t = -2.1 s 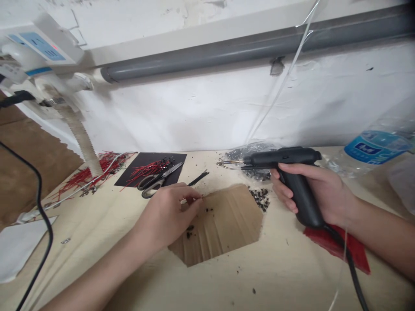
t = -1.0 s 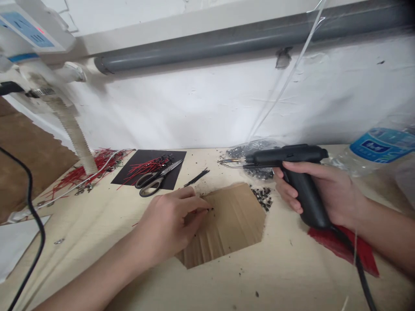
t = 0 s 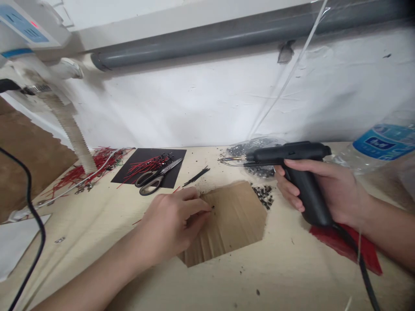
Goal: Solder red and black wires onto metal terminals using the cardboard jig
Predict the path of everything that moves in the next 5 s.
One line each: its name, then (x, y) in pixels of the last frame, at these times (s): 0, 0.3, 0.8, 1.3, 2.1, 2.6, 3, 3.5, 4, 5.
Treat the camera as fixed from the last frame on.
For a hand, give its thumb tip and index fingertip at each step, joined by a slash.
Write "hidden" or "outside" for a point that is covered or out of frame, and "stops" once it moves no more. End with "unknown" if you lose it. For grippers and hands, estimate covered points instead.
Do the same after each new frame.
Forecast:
brown cardboard jig: (220, 223) (220, 223) (220, 223) (221, 223) (205, 227) stops
small metal terminal: (212, 208) (213, 208) (213, 208) (207, 210) (198, 214) (201, 210) (212, 207) stops
single red wire: hidden hidden hidden hidden hidden hidden hidden hidden (187, 198) (174, 197)
left hand: (203, 210)/(212, 215) (202, 210)/(213, 211) (205, 209)/(212, 214) (218, 228)/(219, 199) (194, 214)/(206, 208) (192, 210)/(201, 216) (206, 210)/(210, 213) (204, 201)/(201, 191) (182, 184)/(184, 174) (181, 226)/(189, 178)
right hand: (284, 162)/(284, 176) (284, 161)/(284, 175) (283, 161)/(283, 175) (283, 161)/(282, 175) (283, 163)/(283, 175) (282, 163)/(283, 176) (283, 161)/(282, 175) (285, 163)/(284, 177) (288, 168)/(286, 184) (284, 170)/(291, 188)

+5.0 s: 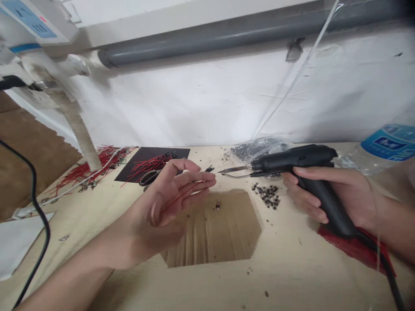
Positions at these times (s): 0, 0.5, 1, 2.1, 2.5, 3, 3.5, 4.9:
black soldering gun: (309, 171) (309, 170) (310, 169) (314, 188) (310, 191) (309, 192) (309, 192) (312, 193)
single red wire: (182, 195) (206, 230) (207, 244) (199, 238) (218, 257) (223, 263) (224, 260) (226, 253)
left hand: (188, 225)/(197, 176) (190, 240)/(224, 207) (205, 230)/(229, 241) (194, 216)/(209, 217) (210, 235)/(222, 234) (214, 239)/(230, 238) (212, 239)/(228, 238) (218, 236)/(229, 237)
right hand: (292, 169)/(299, 188) (293, 169)/(299, 186) (295, 169)/(297, 186) (294, 190)/(308, 213) (286, 197)/(308, 216) (285, 197)/(309, 219) (285, 198)/(306, 217) (289, 199)/(309, 219)

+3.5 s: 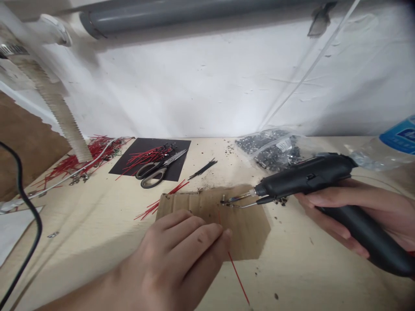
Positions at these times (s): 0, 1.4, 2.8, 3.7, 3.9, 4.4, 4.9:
single red wire: (233, 264) (235, 255) (235, 250) stops
left hand: (220, 241)/(237, 238) (226, 237)/(237, 236) (230, 230)/(240, 232) stops
right hand: (300, 194)/(321, 215) (303, 195)/(322, 217) (301, 195)/(325, 219) (302, 195)/(327, 220) (301, 195)/(324, 219) (301, 195)/(327, 221) (299, 193)/(329, 221)

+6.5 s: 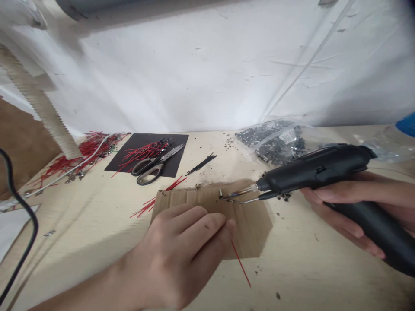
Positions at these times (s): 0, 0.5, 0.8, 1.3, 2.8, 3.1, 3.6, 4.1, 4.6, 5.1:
right hand: (308, 189)/(331, 215) (307, 190)/(327, 212) (308, 190)/(335, 216) (304, 188)/(333, 215) (305, 188)/(325, 211) (304, 188)/(325, 212) (306, 189)/(328, 213) (305, 189)/(324, 211) stops

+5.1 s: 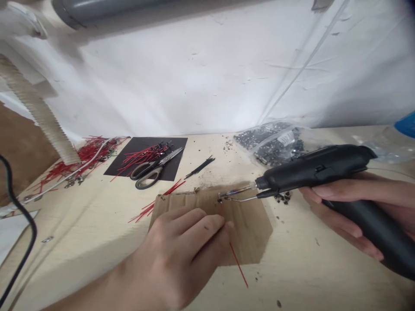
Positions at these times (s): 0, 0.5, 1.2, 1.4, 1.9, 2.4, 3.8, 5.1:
single red wire: (232, 247) (231, 246) (232, 247) (233, 247) (233, 246) (232, 248) (230, 254) (227, 258)
left hand: (226, 231)/(239, 231) (226, 231)/(239, 230) (227, 232)/(239, 231) (226, 232)/(239, 233) (227, 230)/(239, 231) (227, 235)/(233, 236) (225, 237)/(238, 236) (225, 243)/(238, 247)
right hand: (306, 187)/(323, 212) (304, 184)/(318, 209) (304, 184)/(312, 206) (304, 184)/(317, 207) (307, 185)/(319, 208) (307, 185)/(317, 207) (307, 182)/(313, 204) (308, 183)/(311, 203)

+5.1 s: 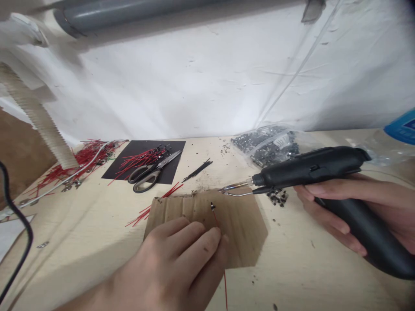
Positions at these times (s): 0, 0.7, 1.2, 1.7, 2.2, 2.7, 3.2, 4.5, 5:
single black wire: hidden hidden hidden hidden hidden (196, 168) (195, 168) (212, 218) (218, 222)
left hand: (221, 247)/(234, 250) (222, 253)/(231, 245) (220, 254)/(231, 251) (205, 234)/(219, 227) (179, 178)/(179, 177) (183, 177)/(183, 183) (181, 178)/(181, 182) (211, 258)/(230, 240) (229, 263)/(239, 251)
right hand: (301, 186)/(306, 206) (299, 185)/(305, 204) (302, 187)/(308, 206) (303, 188)/(307, 206) (301, 186)/(305, 205) (301, 187)/(305, 206) (303, 188)/(314, 208) (307, 190)/(321, 212) (305, 190)/(331, 220)

